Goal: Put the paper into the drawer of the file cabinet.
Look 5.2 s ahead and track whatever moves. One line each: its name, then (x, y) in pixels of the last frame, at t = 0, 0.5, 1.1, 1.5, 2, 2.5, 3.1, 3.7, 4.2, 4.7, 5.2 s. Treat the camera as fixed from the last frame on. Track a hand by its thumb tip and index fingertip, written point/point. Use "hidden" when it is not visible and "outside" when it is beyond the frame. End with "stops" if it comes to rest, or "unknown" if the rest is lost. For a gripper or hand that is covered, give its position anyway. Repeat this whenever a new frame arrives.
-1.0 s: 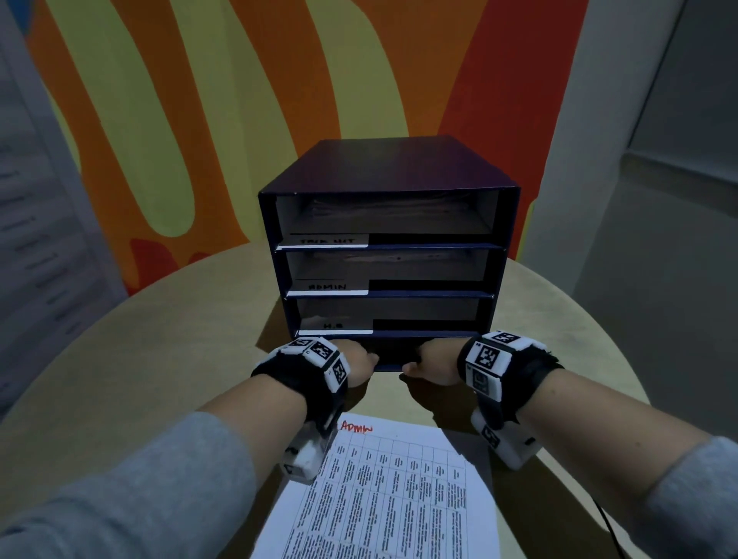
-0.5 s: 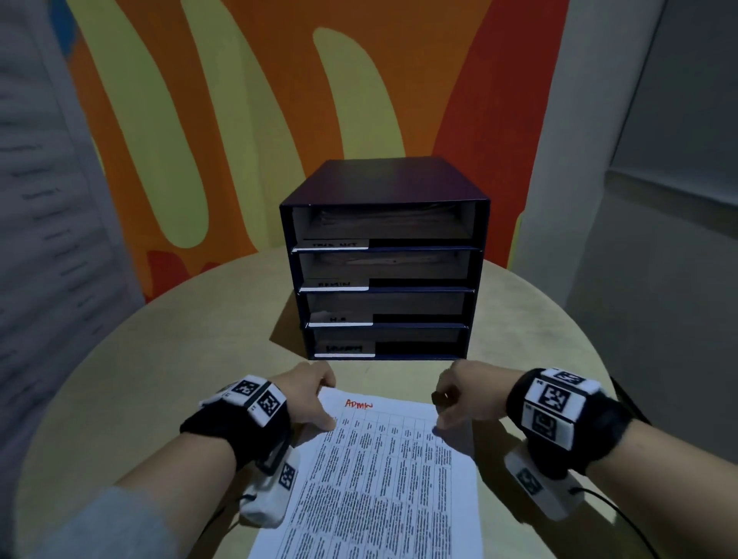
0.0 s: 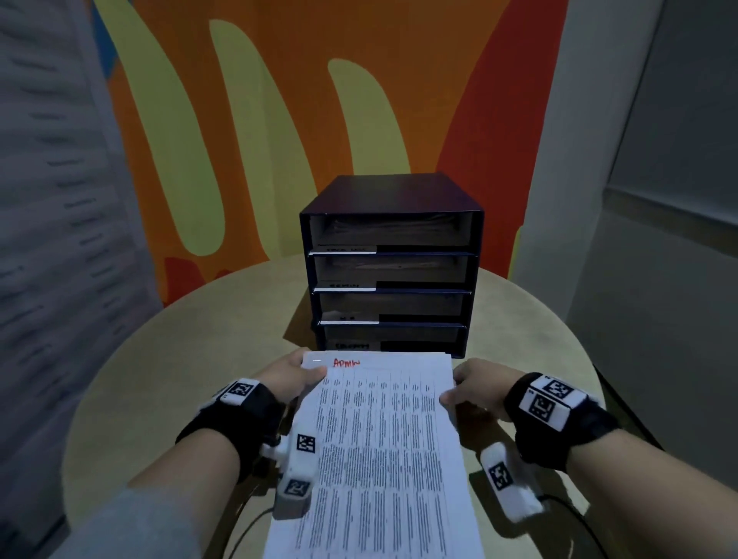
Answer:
stack of printed white paper marked ADMIN in red: (378, 459) (386, 441) (387, 449) (378, 440) (394, 390) (395, 344) (388, 308) (397, 286) (396, 277) hidden hidden
left hand: (323, 369)/(330, 366) (333, 383)/(339, 376) (326, 403)/(342, 395) (312, 396)/(327, 390) (318, 389)/(324, 384) (329, 325)/(322, 312) (376, 371)/(405, 300) (388, 317)/(389, 284) (396, 274)/(390, 279) (371, 280)/(368, 297) (380, 280)/(370, 292)
right hand: (438, 400)/(447, 403) (444, 394)/(434, 389) (440, 396)/(442, 397) (439, 407)/(457, 406) (459, 355)/(448, 362) (460, 341)/(447, 330) (440, 295)/(441, 311) (422, 311)/(420, 297) (405, 287)/(408, 285) (395, 279)/(393, 283) (399, 282)/(403, 290)

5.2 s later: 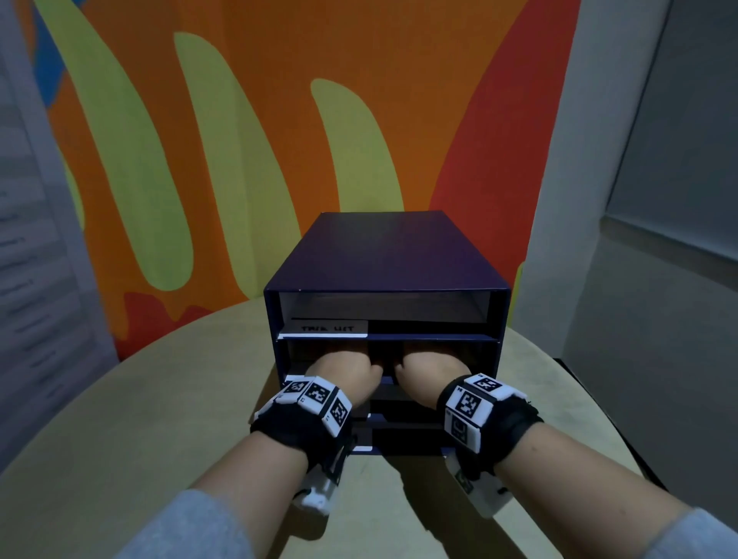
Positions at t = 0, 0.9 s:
left hand: (372, 357)/(360, 372) (344, 396)/(337, 364)
right hand: (396, 361)/(401, 368) (422, 399)/(426, 384)

